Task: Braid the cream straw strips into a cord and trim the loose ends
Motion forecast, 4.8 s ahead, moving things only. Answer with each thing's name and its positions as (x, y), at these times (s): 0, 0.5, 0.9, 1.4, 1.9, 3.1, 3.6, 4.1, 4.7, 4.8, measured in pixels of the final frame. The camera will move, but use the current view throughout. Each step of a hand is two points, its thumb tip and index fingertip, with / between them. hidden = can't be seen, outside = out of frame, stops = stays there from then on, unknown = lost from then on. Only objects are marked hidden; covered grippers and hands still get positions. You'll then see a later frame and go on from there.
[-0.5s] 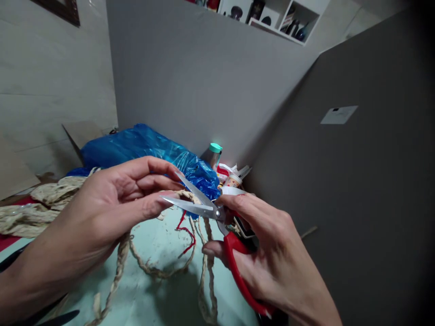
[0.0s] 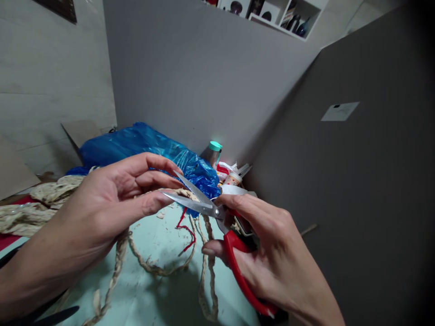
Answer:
red-handled scissors: (220, 214) (219, 217) (219, 218) (218, 218) (224, 201) (245, 195) (218, 204) (221, 214) stops
braided cream straw cord: (187, 195) (187, 195) (187, 196) (185, 196) (191, 200) (204, 213) (196, 208) (186, 198) stops
left hand: (179, 195)/(180, 172) (177, 194)/(176, 173) (180, 190)/(178, 171) (177, 193)/(177, 176) (185, 195)/(183, 179) (181, 209)/(185, 210) (190, 203)/(189, 209) (184, 195)/(184, 202) (179, 200)/(184, 195) (181, 201)/(184, 198)
right hand: (206, 243)/(213, 212) (207, 249)/(213, 222) (207, 250)/(212, 230) (230, 243)/(221, 238) (216, 224)/(225, 222) (224, 215)/(236, 199) (206, 224)/(213, 202) (228, 237)/(220, 214) (228, 231)/(218, 211) (223, 235)/(217, 211)

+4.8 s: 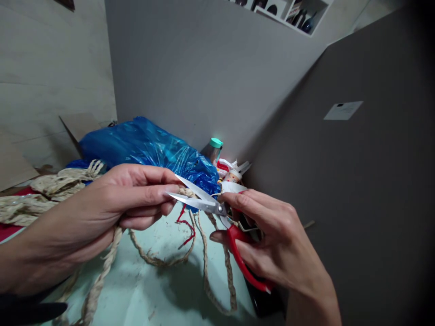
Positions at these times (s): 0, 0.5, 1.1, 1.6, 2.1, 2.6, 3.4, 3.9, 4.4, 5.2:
red-handled scissors: (222, 210) (222, 211) (218, 212) (229, 203) (224, 210) (227, 211) (244, 195) (234, 194) (227, 193) (210, 208)
braided cream straw cord: (188, 192) (188, 192) (185, 192) (189, 193) (187, 194) (186, 198) (199, 199) (207, 206) (205, 206) (190, 199)
right hand: (224, 229)/(218, 206) (223, 230)/(217, 208) (227, 228)/(216, 214) (228, 222)/(226, 203) (240, 223)/(224, 211) (241, 222)/(224, 206) (227, 206)/(227, 192) (215, 224)/(222, 190) (208, 225)/(217, 199) (204, 231)/(207, 219)

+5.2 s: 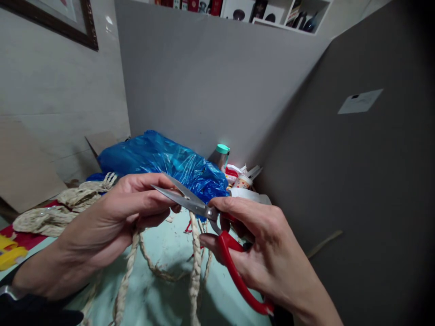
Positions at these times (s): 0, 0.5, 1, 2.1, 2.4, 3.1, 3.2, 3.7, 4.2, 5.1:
red-handled scissors: (213, 216) (229, 196) (265, 197) (230, 199) (222, 212) (249, 198) (223, 203) (288, 179) (260, 181) (260, 192)
braided cream straw cord: (189, 206) (198, 207) (211, 211) (198, 201) (188, 198) (208, 211) (210, 215) (217, 210) stops
left hand: (180, 205)/(182, 194) (195, 201)/(196, 201) (200, 209)/(200, 211) (193, 208)/(196, 210) (185, 207)/(195, 199) (207, 214)/(206, 221) (206, 219)/(209, 216) (208, 217)/(210, 228) (203, 219)/(201, 221) (200, 217)/(208, 209)
right hand: (207, 240)/(209, 227) (205, 231)/(218, 196) (237, 211)/(255, 183) (227, 227)/(227, 197) (236, 233)/(223, 218) (230, 221)/(231, 197) (221, 226)/(219, 202) (248, 201)/(263, 180) (232, 207)/(243, 182) (233, 221)/(244, 193)

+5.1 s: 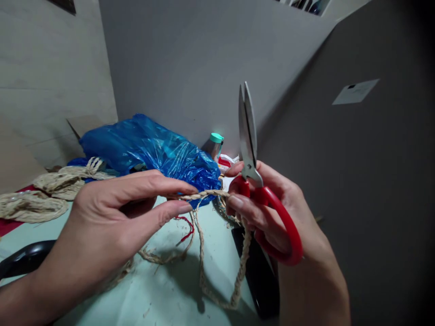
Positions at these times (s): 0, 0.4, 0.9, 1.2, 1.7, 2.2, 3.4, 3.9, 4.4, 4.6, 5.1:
red-handled scissors: (251, 175) (245, 171) (243, 161) (209, 183) (208, 185) (210, 185) (208, 189) (210, 190) (214, 182) (234, 174) (238, 164)
braided cream straw cord: (203, 195) (201, 198) (176, 159) (164, 152) (169, 159) (167, 164) (163, 166) (165, 168) (172, 169) (187, 182) (201, 194)
left hand: (189, 201)/(197, 193) (184, 198)/(184, 192) (165, 161)/(166, 172) (160, 157)/(161, 160) (160, 163)/(167, 161) (163, 169)/(168, 164) (159, 175)/(165, 167) (163, 172)/(158, 175) (163, 177)/(168, 167) (172, 183)/(177, 176) (194, 198)/(199, 201)
right hand: (222, 203)/(235, 176) (219, 189)/(231, 174) (226, 178)/(239, 162) (213, 202)/(205, 174) (221, 195)/(208, 173) (223, 194)/(208, 180) (218, 197)/(207, 179) (225, 197)/(211, 180) (224, 194)/(213, 183) (210, 189)/(214, 173) (224, 176)/(234, 160)

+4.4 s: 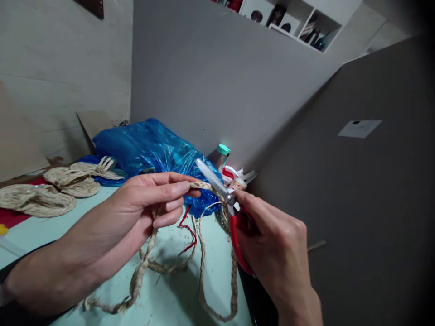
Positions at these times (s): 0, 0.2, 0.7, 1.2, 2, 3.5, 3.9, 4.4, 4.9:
red-handled scissors: (230, 198) (253, 195) (255, 185) (246, 187) (239, 216) (272, 181) (232, 186) (232, 214) (237, 222)
braided cream straw cord: (200, 186) (209, 198) (220, 210) (208, 184) (207, 183) (228, 216) (211, 192) (200, 188) (204, 194)
left hand: (191, 192)/(197, 183) (199, 199)/(204, 193) (216, 215)/(218, 217) (205, 201)/(198, 190) (206, 203)/(204, 185) (224, 208)/(223, 205) (208, 208)/(203, 198) (193, 198)/(210, 188) unknown
right hand: (238, 211)/(229, 199) (230, 207)/(232, 190) (241, 195)/(252, 181) (236, 199)/(242, 183) (247, 241)/(237, 206) (249, 191)/(257, 178) (219, 201)/(226, 188) (238, 247)/(231, 210) (260, 237)/(239, 210)

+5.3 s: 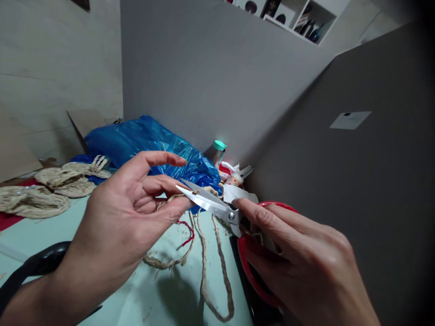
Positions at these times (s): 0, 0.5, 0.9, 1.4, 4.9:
red-handled scissors: (232, 217) (231, 214) (230, 214) (236, 205) (232, 222)
braided cream straw cord: (198, 192) (197, 193) (199, 195) (201, 197) (189, 204)
left hand: (196, 192)/(182, 163) (201, 197)/(182, 165) (204, 198)/(188, 165) (211, 198)/(188, 169) (190, 206)/(195, 219)
right hand: (253, 229)/(235, 208) (251, 228)/(230, 212) (249, 224)/(232, 214) (252, 217)/(239, 214) (218, 261)/(226, 221)

